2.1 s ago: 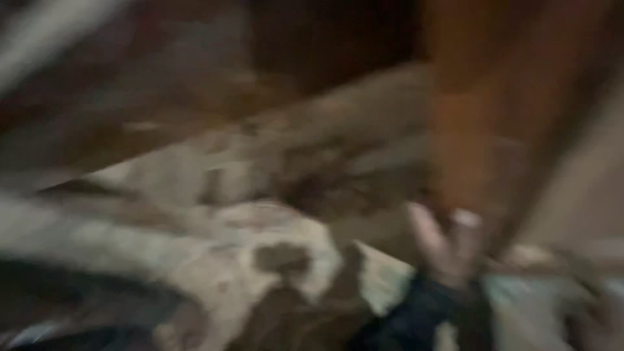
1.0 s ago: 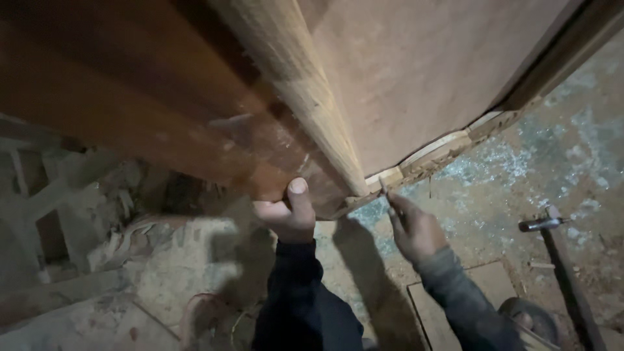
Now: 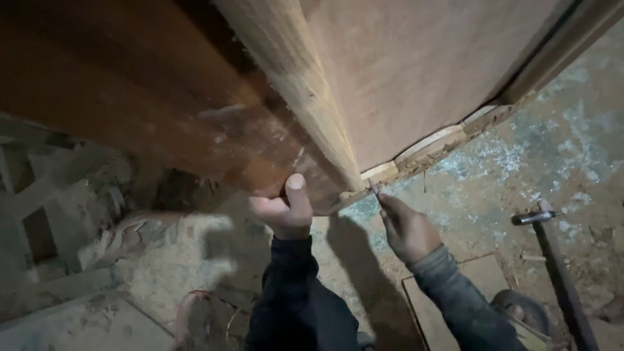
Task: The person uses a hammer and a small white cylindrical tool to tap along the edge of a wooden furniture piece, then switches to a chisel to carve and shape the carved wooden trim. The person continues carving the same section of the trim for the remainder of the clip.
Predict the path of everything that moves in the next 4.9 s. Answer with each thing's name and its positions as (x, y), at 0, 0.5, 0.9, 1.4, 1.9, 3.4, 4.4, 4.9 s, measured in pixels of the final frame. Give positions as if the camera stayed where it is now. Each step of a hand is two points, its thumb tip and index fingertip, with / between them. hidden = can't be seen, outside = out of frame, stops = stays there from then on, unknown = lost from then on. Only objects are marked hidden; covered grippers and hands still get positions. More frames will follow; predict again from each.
small metal chisel: (376, 194) (372, 187) (370, 189) (370, 190) (375, 192) (377, 188) (386, 186) (391, 192)
right hand: (384, 208)/(383, 191) (381, 211)/(378, 194) (379, 211)/(376, 194) (379, 210)/(375, 193) (384, 212)/(381, 194) (379, 215)/(379, 198) (387, 208)/(389, 194) (395, 201)/(396, 186)

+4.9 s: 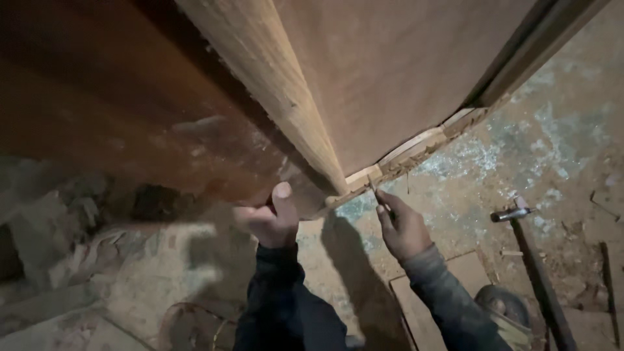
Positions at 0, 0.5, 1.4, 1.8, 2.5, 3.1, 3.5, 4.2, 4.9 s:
small metal chisel: (376, 192) (375, 183) (380, 184) (382, 181) stops
right hand: (380, 201)/(381, 186) (381, 203)/(381, 190) (386, 198)/(387, 185) (389, 196)/(389, 183) (390, 196)/(389, 184) (389, 197)/(387, 183) (390, 197)/(390, 186) (392, 202)/(388, 179) (396, 207)/(392, 189)

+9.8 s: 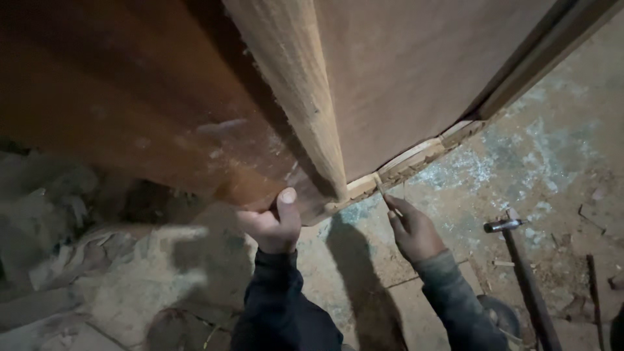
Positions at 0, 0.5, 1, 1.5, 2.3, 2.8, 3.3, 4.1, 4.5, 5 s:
left hand: (284, 192)/(272, 183) (286, 192)/(276, 183) (292, 188)/(282, 183) (298, 189)/(291, 181) (295, 190)/(288, 179) (296, 190)/(291, 184) (294, 192)/(288, 185) (291, 192)/(282, 187) stops
right hand: (389, 209)/(386, 193) (392, 208)/(390, 194) (393, 209)/(392, 192) (398, 220)/(394, 198) (397, 221)/(392, 200) (394, 212)/(390, 193) (397, 219)/(395, 198) (398, 218)/(396, 200) (395, 215)/(394, 199) (395, 213)/(393, 198)

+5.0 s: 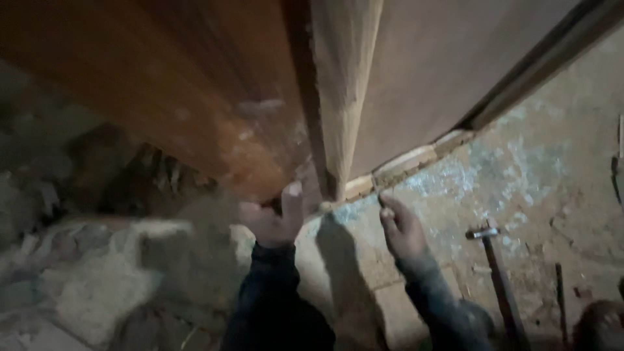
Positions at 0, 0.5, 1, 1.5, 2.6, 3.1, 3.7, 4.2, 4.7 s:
small metal chisel: (379, 195) (377, 199) (377, 197) (377, 198) (369, 199) (367, 201) (364, 202) (367, 217) (358, 207)
right hand: (385, 213)/(383, 199) (381, 216)/(380, 202) (382, 221)/(380, 204) (382, 218)/(380, 197) (379, 219)/(376, 200) (372, 229)/(371, 204) (371, 235)/(371, 216) (375, 236)/(373, 216) (370, 234)/(365, 204)

